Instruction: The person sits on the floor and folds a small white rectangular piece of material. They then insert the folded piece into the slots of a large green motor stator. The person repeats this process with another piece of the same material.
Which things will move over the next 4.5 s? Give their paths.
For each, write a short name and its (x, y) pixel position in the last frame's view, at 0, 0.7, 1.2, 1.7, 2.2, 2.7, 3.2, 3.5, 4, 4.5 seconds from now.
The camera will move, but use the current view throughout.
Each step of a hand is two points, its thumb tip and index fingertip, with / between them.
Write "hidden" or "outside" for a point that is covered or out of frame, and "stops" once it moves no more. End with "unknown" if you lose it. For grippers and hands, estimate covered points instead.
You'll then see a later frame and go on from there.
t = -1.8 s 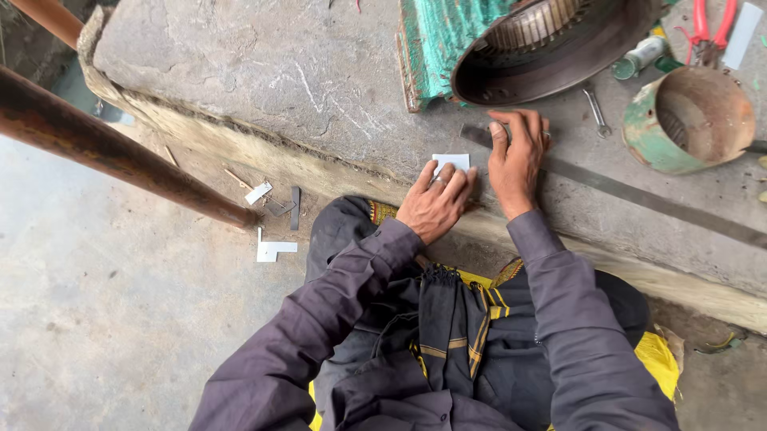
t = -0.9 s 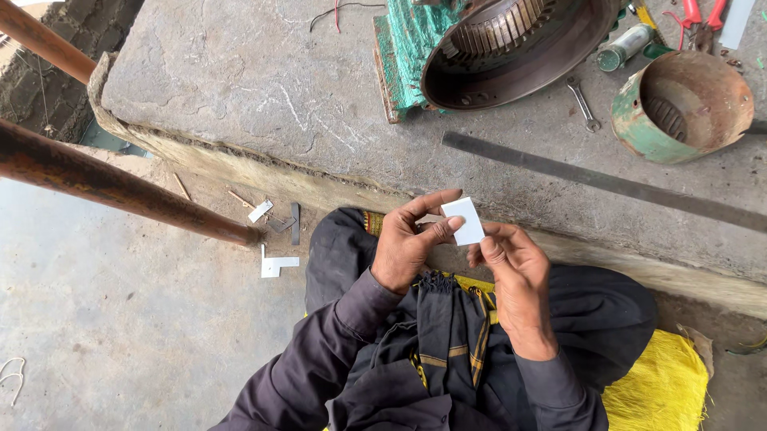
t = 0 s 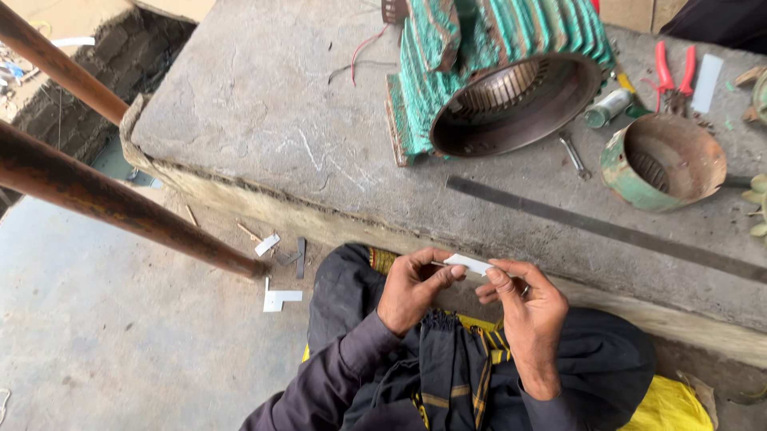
small white rectangular insulation sheet: (469, 265) (451, 283) (453, 271) (439, 213) (438, 209) (438, 204) (438, 200) stops
long steel ruler: (608, 230) (608, 230) (608, 230) (608, 230) (597, 219) (597, 219) (584, 212) (582, 209) (591, 214) (587, 218)
left hand: (459, 273)/(462, 262) (460, 275)/(464, 270) (468, 271)/(464, 262) (438, 211)/(432, 188) (450, 201)/(432, 178) (454, 197)/(441, 175) (471, 250)/(452, 201) (470, 251)/(451, 202) (469, 255)/(449, 203) (465, 249)/(441, 202)
right hand: (490, 271)/(491, 263) (471, 297)/(472, 281) (472, 280)/(472, 270) (485, 217)/(486, 199) (476, 187)/(471, 175) (463, 194)/(458, 185) (455, 193)/(457, 185) (454, 187)/(456, 179) (457, 190)/(457, 181) (461, 201)/(459, 193)

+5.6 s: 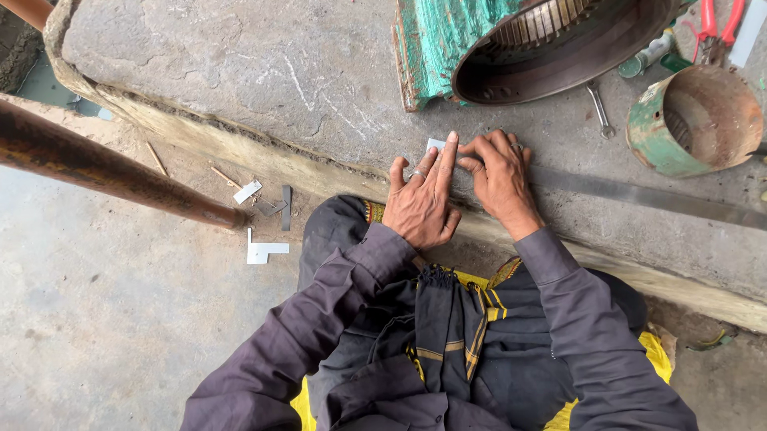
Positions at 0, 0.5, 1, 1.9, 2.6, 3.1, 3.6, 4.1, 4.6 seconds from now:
small white rectangular insulation sheet: (439, 150) (439, 149) (444, 149) (445, 143) (441, 150) (445, 155) (440, 151) (443, 158) (437, 173)
long steel ruler: (618, 192) (619, 189) (620, 184) (610, 184) (624, 205) (647, 216) (608, 184) (636, 195) (639, 215)
left hand: (455, 212)/(448, 138) (456, 214)/(450, 140) (455, 213)/(447, 136) (450, 211)/(451, 135) (451, 209)/(447, 133) (451, 220)/(459, 167) (457, 218)/(458, 161) (459, 224)/(455, 171) (456, 227)/(455, 183)
right hand: (462, 161)/(466, 154) (463, 158)/(469, 153) (468, 145)/(472, 138) (472, 153)/(472, 144) (469, 155)/(468, 147) (476, 155)/(482, 146) (465, 152)/(468, 145) (466, 141)/(476, 130) (461, 164)/(467, 157)

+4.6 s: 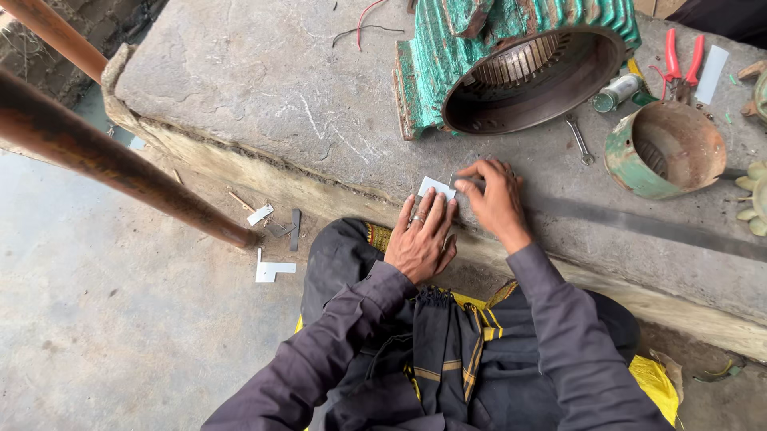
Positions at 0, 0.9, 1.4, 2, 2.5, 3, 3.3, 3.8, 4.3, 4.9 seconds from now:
small white rectangular insulation sheet: (436, 189) (457, 233) (495, 260) (493, 261) (482, 271) (486, 273) (486, 276) (490, 277) (493, 279) (497, 280)
long steel ruler: (614, 218) (630, 193) stops
left hand: (455, 238)/(452, 197) (449, 224)/(448, 215) (486, 249)/(489, 239) (490, 274)/(489, 251) (482, 277)/(482, 262) (477, 287)/(482, 254) (476, 290)/(481, 262) (473, 284)/(481, 263) (481, 287)/(483, 266) (480, 279)/(483, 264)
right hand: (459, 182)/(464, 176) (487, 226)/(482, 217) (520, 263)/(483, 256) (493, 287)/(496, 266) (484, 284)/(495, 260) (485, 291)/(493, 260) (491, 292)/(497, 266) (493, 289)/(501, 265) stops

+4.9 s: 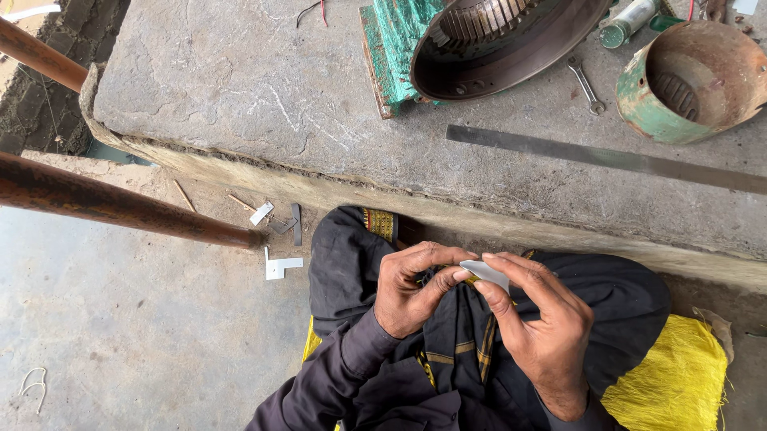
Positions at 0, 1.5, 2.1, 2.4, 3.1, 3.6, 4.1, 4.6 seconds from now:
small white rectangular insulation sheet: (485, 274) (466, 160) (455, 67) (451, 61) (445, 61) (449, 66) (444, 70) (444, 62)
left hand: (467, 274)/(470, 257) (335, 103)/(333, 98) (333, 96)/(328, 87) (333, 98)/(330, 90) stops
right hand: (479, 284)/(492, 260) (475, 164)/(480, 156) (462, 71)/(463, 67) (457, 64)/(456, 64) (448, 63)/(450, 63) (450, 64)/(450, 64) (440, 63)/(445, 59) (443, 70)/(458, 57)

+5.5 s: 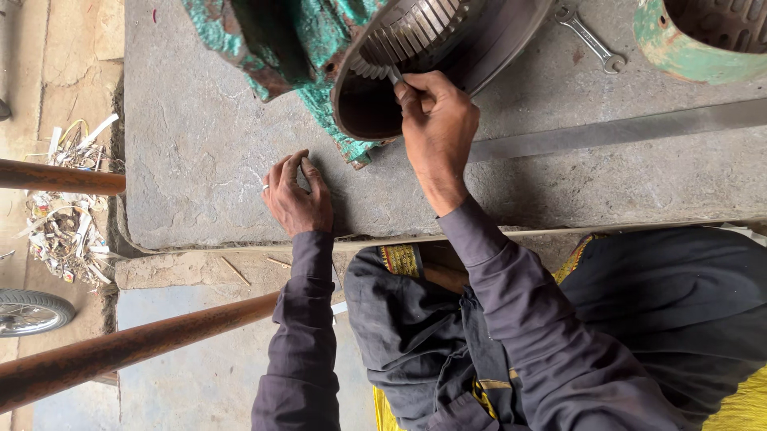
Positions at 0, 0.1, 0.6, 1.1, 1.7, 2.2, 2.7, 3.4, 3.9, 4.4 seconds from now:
right hand: (402, 87)/(404, 80) (402, 86)/(405, 79) (391, 94)/(403, 78) (408, 96)/(415, 89) (421, 98)/(423, 90) (422, 98)/(425, 92) (420, 99)/(423, 89) (399, 90)/(410, 80) (399, 85)/(409, 81) (395, 78)/(404, 75)

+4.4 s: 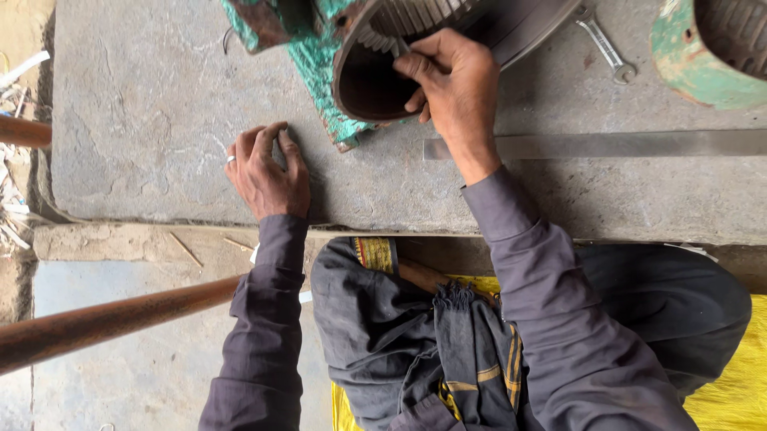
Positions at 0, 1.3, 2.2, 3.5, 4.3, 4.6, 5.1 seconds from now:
left hand: (284, 134)/(282, 128) (281, 135)/(280, 129) (283, 135)/(281, 129) (281, 129)/(280, 123) outside outside outside

